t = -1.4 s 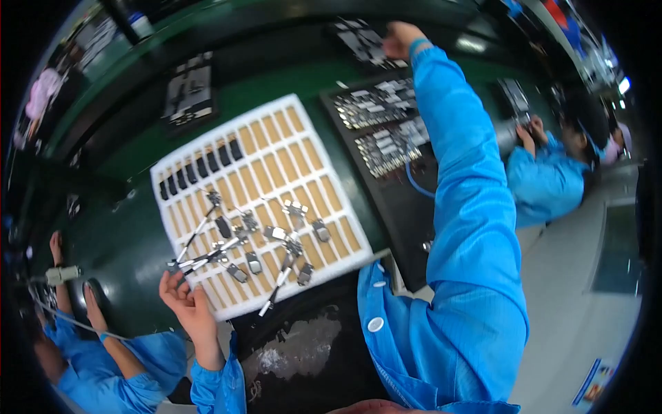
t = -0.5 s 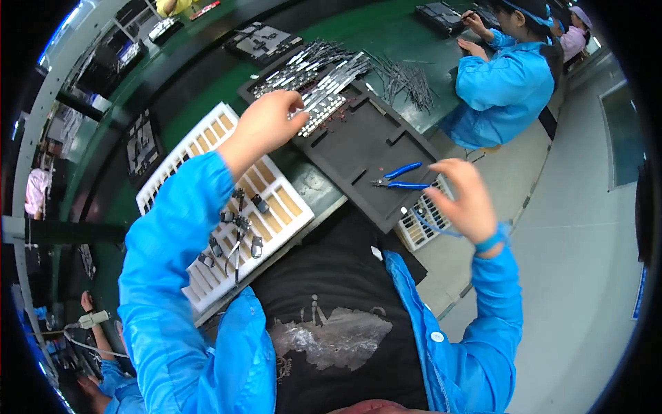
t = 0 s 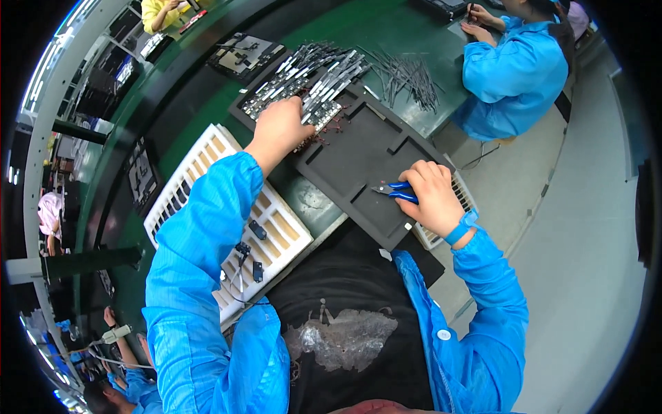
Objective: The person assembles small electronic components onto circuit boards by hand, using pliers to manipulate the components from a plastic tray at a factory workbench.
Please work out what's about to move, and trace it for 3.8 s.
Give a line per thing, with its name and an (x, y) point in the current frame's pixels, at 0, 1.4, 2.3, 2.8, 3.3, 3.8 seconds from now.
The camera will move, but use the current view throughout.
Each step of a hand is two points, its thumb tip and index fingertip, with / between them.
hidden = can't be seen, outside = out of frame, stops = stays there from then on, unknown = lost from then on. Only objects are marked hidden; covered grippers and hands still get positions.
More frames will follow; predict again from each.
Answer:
blue-handled cutting pliers: (398, 190) (375, 186) (399, 171) (388, 192) (387, 186) (385, 186)
bundle of circuit boards with ribbon cables: (307, 112) (334, 175) (357, 135) (351, 128) (359, 133) (356, 135)
left hand: (309, 127)/(296, 116) (329, 168)/(338, 145) (358, 116)/(368, 118) (349, 102)/(356, 109) (359, 108)/(362, 110) (353, 112)/(357, 111)
right hand: (406, 200)/(405, 182) (363, 197)/(368, 187) (382, 173)/(383, 167) (382, 199)/(389, 172) (385, 196)/(398, 162) (383, 199)/(397, 163)

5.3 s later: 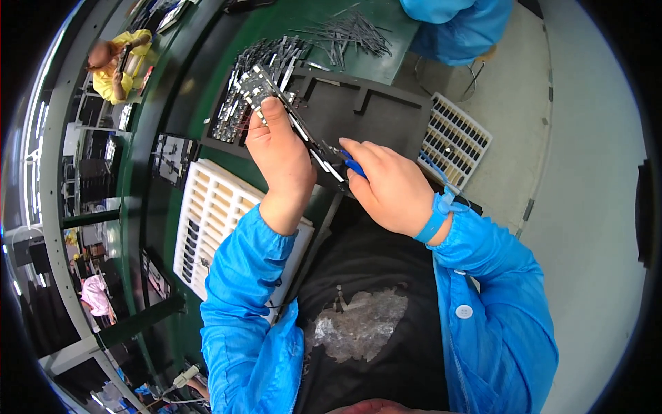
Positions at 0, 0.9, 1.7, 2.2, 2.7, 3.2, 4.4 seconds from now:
blue-handled cutting pliers: (349, 161) (348, 161) (347, 158) (348, 155) (353, 149) (356, 146) (371, 162)
bundle of circuit boards with ribbon cables: (289, 122) (286, 119) (286, 112) (290, 112) (293, 106) (294, 105) (311, 110)
left hand: (270, 100)/(291, 102) (266, 101)/(285, 97) (268, 95)/(289, 96) (267, 93)/(289, 93) (270, 85)/(293, 86) (273, 81)/(294, 79) (285, 78)/(310, 99)
right hand: (354, 174)/(348, 143) (356, 175)/(352, 136) (354, 173)/(350, 139) (355, 170)/(356, 133) (361, 164)/(362, 126) (364, 162)/(363, 123) (370, 174)/(354, 156)

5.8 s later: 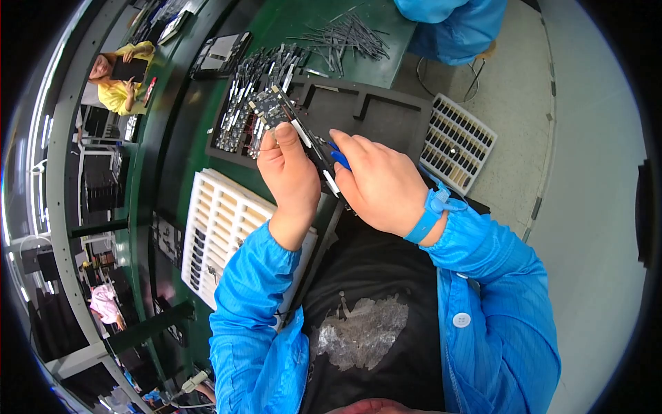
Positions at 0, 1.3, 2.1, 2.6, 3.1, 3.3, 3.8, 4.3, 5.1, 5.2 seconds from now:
blue-handled cutting pliers: (338, 156) (363, 160) (390, 170) (374, 175) (365, 180) (366, 175) (365, 163) (364, 157) (358, 167) (361, 166)
bundle of circuit boards with ribbon cables: (299, 132) (335, 157) (350, 138) (338, 144) (331, 153) (330, 151) (337, 156) (340, 156) (337, 162) (331, 161)
left hand: (279, 124)/(302, 131) (307, 108)/(331, 132) (326, 106)/(308, 101) (316, 97)/(327, 116) (309, 104)/(321, 128) (299, 103)/(314, 126) (316, 112)/(322, 140) (320, 111)/(329, 138) (321, 111)/(339, 134) (317, 110)/(336, 138)
right hand: (344, 168)/(341, 136) (364, 157)/(349, 164) (390, 179)/(384, 179) (375, 184)/(373, 175) (365, 190)/(365, 178) (364, 182)/(361, 163) (363, 173)/(359, 146) (365, 168)/(362, 147) (365, 172)/(346, 180) (368, 168)/(348, 178)

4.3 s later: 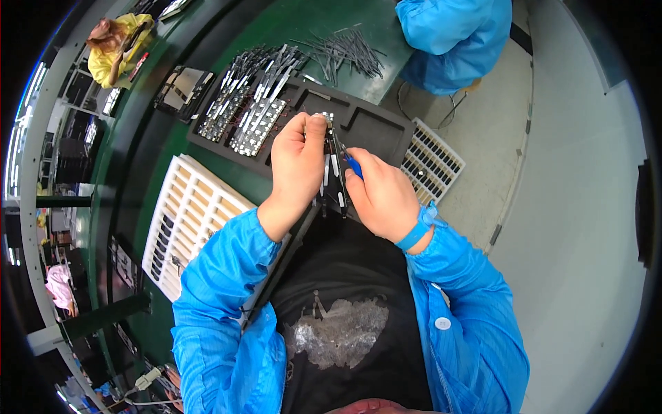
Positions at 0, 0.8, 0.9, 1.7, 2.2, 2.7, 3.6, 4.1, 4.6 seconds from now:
blue-handled cutting pliers: (353, 164) (347, 171) (349, 170) (380, 116) (363, 37) (354, 157) (351, 167) stops
bundle of circuit boards with ribbon cables: (331, 158) (327, 164) (322, 162) (320, 158) (321, 156) (319, 154) (317, 156) (317, 150) (317, 146)
left hand: (321, 114)/(322, 141) (322, 113)/(333, 139) (318, 112)/(330, 141) (329, 119)/(312, 123) (322, 156)/(294, 157) (330, 166)/(308, 158) (328, 157)/(307, 148) (330, 148)/(308, 136) (316, 142)/(308, 135)
right hand: (353, 173)/(352, 154) (353, 177)/(333, 182) (356, 174)/(335, 180) (384, 114)/(369, 115) (366, 43)/(371, 38) (373, 152)/(361, 136) (331, 133)/(328, 114) (335, 121)/(330, 111) (329, 119)/(331, 108)

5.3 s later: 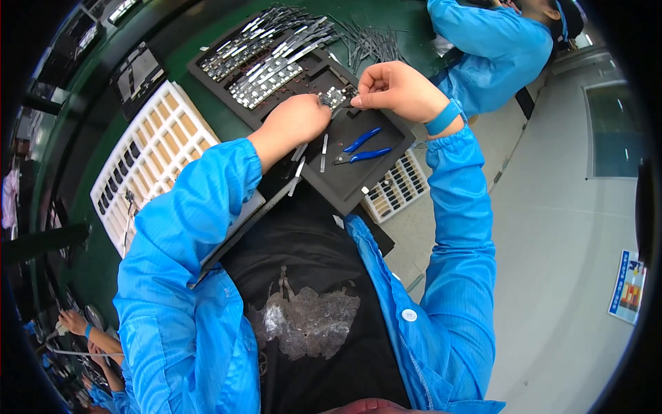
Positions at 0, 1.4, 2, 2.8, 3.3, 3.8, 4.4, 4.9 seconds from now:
bundle of circuit boards with ribbon cables: (321, 122) (322, 122) (321, 121) (311, 128) (336, 107) (303, 121) (240, 154) (243, 181)
left hand: (322, 111)/(314, 111) (326, 127)/(314, 117) (324, 117)/(313, 115) (323, 117)/(308, 125) (327, 123)/(324, 125) (338, 110)/(330, 104) (230, 189)/(219, 171) (138, 206)/(133, 208)
right hand: (358, 101)/(366, 99) (346, 98)/(350, 93) (361, 112)/(372, 111) (328, 105)/(342, 103) (346, 93)/(356, 94) (347, 97)/(315, 110) (246, 130)/(223, 147) (256, 131)/(220, 169)

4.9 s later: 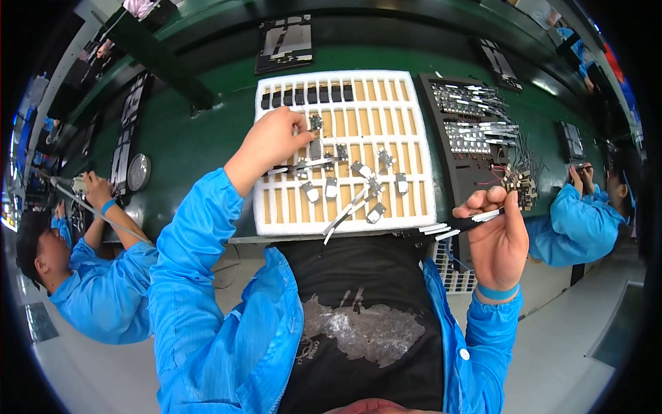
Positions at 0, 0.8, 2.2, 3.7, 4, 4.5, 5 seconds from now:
bundle of circuit boards with ribbon cables: (491, 212) (477, 209) (476, 205) (384, 208) (367, 193) (366, 209) (370, 240)
circuit board with speaker and ribbon cable: (313, 127) (311, 111) hidden hidden hidden hidden hidden
left hand: (309, 137)/(298, 134) (305, 112)/(301, 116) (283, 32)/(295, 22) (397, 202)/(415, 214) (382, 192)/(399, 218) (386, 232)/(376, 235) (386, 256)/(375, 263)
right hand: (517, 194)/(491, 196) (502, 195)/(477, 198) (490, 194)/(460, 199) (378, 230)/(366, 243) (365, 223)/(355, 239) (404, 243)/(401, 210) (382, 246)/(373, 221)

